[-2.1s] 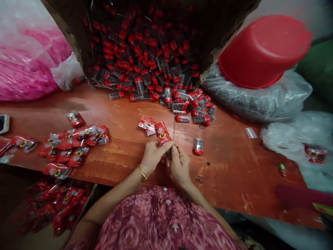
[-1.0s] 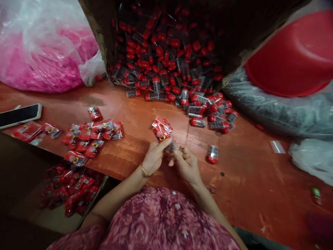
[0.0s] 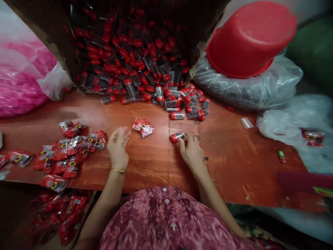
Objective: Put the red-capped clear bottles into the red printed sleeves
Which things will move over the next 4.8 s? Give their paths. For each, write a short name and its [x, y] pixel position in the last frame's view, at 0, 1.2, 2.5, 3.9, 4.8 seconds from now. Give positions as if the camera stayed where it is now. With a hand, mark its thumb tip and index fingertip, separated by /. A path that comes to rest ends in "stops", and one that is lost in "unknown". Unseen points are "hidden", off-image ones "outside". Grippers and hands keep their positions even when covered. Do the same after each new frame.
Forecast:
red-capped clear bottle: [178, 138] [176, 131] [170, 152] [162, 146] [153, 144]
red printed sleeve: [142, 126] [150, 137] [154, 139] [157, 134] [143, 139]
left hand: [119, 128]/[123, 127] [154, 140]/[154, 143] [154, 137]/[154, 143] [162, 142]/[164, 146] [154, 138]/[155, 138]
right hand: [180, 138]/[184, 134] [158, 140]/[156, 143] [179, 150]/[178, 151] [166, 148]/[163, 150] [158, 149]/[155, 149]

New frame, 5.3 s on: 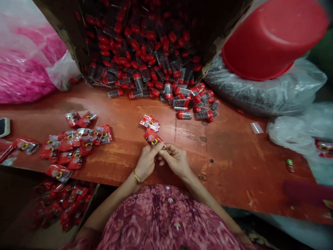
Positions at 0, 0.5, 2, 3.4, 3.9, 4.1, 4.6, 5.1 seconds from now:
red-capped clear bottle: [157, 142] [115, 138] [105, 145] stops
red printed sleeve: [153, 139] [113, 138] [105, 145] stops
red-capped clear bottle: [184, 115] [184, 115] [184, 115] [184, 115] [185, 133] [185, 135] [177, 151] [175, 150]
red printed sleeve: hidden [150, 124] [159, 124] [165, 127] [156, 132] [157, 131] [162, 137] [162, 139]
left hand: [165, 143]/[167, 147] [122, 133]/[128, 137] [159, 128]/[156, 121] [168, 132]/[167, 134] [160, 129]/[157, 132] [159, 129]/[157, 134] [166, 136]/[162, 138] [170, 141]/[167, 139]
right hand: [159, 151]/[160, 153] [168, 127]/[172, 123] [164, 127]/[162, 134] [173, 130]/[168, 136] [186, 136]/[187, 126] [189, 138]/[184, 134] [186, 150]/[178, 153] [184, 150]/[176, 152]

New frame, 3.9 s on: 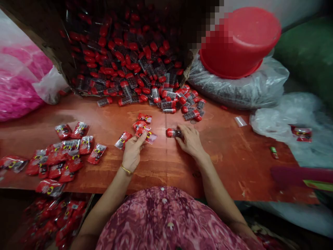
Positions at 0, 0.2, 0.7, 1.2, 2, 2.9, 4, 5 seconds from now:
red-capped clear bottle: [175, 133] [174, 135] [167, 151] [165, 151] [158, 149] [159, 147] [98, 154] [98, 156]
red printed sleeve: [146, 135] [147, 135] [152, 140] [154, 142] [150, 143] [152, 138] [98, 156] [98, 156]
bunch of red sleeved bottles: [60, 158] [60, 158] [60, 158] [60, 158] [60, 158] [60, 158] [60, 158] [42, 193]
left hand: [148, 133]/[147, 135] [147, 132]/[147, 137] [154, 138]/[152, 140] [159, 142]/[157, 141] [160, 142]/[157, 142] [163, 143]/[163, 146] [90, 150]/[109, 143] [62, 162]/[49, 159]
right hand: [176, 136]/[176, 126] [178, 138]/[173, 135] [174, 150]/[168, 153] [173, 150]/[167, 153] [164, 149]/[160, 147] [161, 150]/[159, 149] [164, 147]/[162, 153] [161, 150]/[161, 156]

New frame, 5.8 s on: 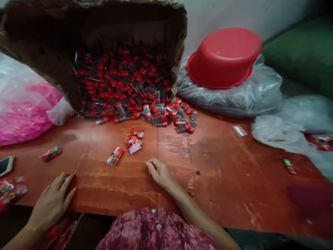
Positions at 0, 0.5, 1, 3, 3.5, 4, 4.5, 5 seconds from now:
red printed sleeve: [116, 156] [116, 156] [105, 156] [83, 161] stops
red printed sleeve: hidden hidden hidden [139, 139] [143, 154] [153, 145] [154, 149] [139, 156]
red printed sleeve: hidden hidden hidden hidden [139, 154] [137, 149] [135, 143] [131, 148]
red-capped clear bottle: hidden hidden [152, 128] [156, 140] stops
red-capped clear bottle: hidden hidden [157, 122] [164, 138] stops
right hand: [148, 162]/[148, 169] [163, 130]/[166, 123] [157, 132]/[156, 126] [144, 142]/[144, 145] [145, 158]/[147, 167] [156, 151]/[154, 161] [154, 152]/[155, 158] [149, 156]/[156, 150]

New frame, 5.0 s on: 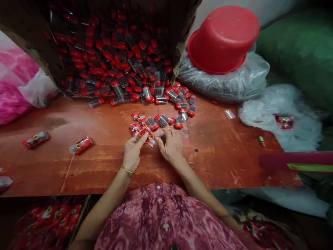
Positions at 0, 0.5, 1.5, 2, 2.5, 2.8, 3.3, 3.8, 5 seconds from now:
red-capped clear bottle: hidden [176, 142] [178, 135] [170, 154] [165, 151] [160, 143] [156, 141] [149, 141] [65, 136]
red printed sleeve: [147, 136] [149, 134] [150, 139] [155, 141] [154, 139] [149, 136] [144, 133] [143, 135] [65, 136]
red-capped clear bottle: [152, 124] [152, 124] [152, 124] [152, 124] [152, 124] [152, 124] [152, 124] [152, 124] [158, 135]
left hand: [149, 134]/[148, 135] [148, 132]/[148, 136] [150, 133]/[150, 136] [155, 138]/[154, 140] [159, 142]/[157, 138] [159, 141]/[156, 138] [155, 137]/[154, 137] [155, 138]/[155, 140] [142, 121]/[142, 121]
right hand: [155, 137]/[159, 132] [169, 147]/[174, 138] [179, 141]/[179, 134] [171, 154]/[164, 153] [167, 151]/[162, 152] [163, 145]/[161, 144] [157, 143]/[158, 141] [156, 145]/[157, 145] [161, 140]/[163, 134]

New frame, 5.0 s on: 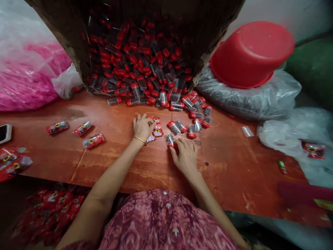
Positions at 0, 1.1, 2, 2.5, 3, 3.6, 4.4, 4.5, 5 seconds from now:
red printed sleeve: [153, 131] [154, 140] [157, 136] [160, 142] [160, 137] [159, 135] [158, 135] stops
red-capped clear bottle: [170, 141] [172, 140] [172, 151] [173, 155] [169, 151] [168, 149] stops
left hand: [155, 124]/[155, 124] [156, 139]/[153, 144] [156, 135]/[153, 140] [160, 139]/[159, 144] [164, 141]/[161, 139] [165, 142]/[160, 139] [158, 139]/[156, 144] [163, 142]/[159, 140] [168, 141]/[165, 142]
right hand: [172, 146]/[174, 140] [160, 143]/[157, 151] [175, 156]/[174, 152] [175, 160]/[172, 155] [170, 156]/[169, 151] [167, 152]/[165, 147] [169, 152]/[168, 147] [168, 152]/[167, 147] [164, 153]/[163, 146]

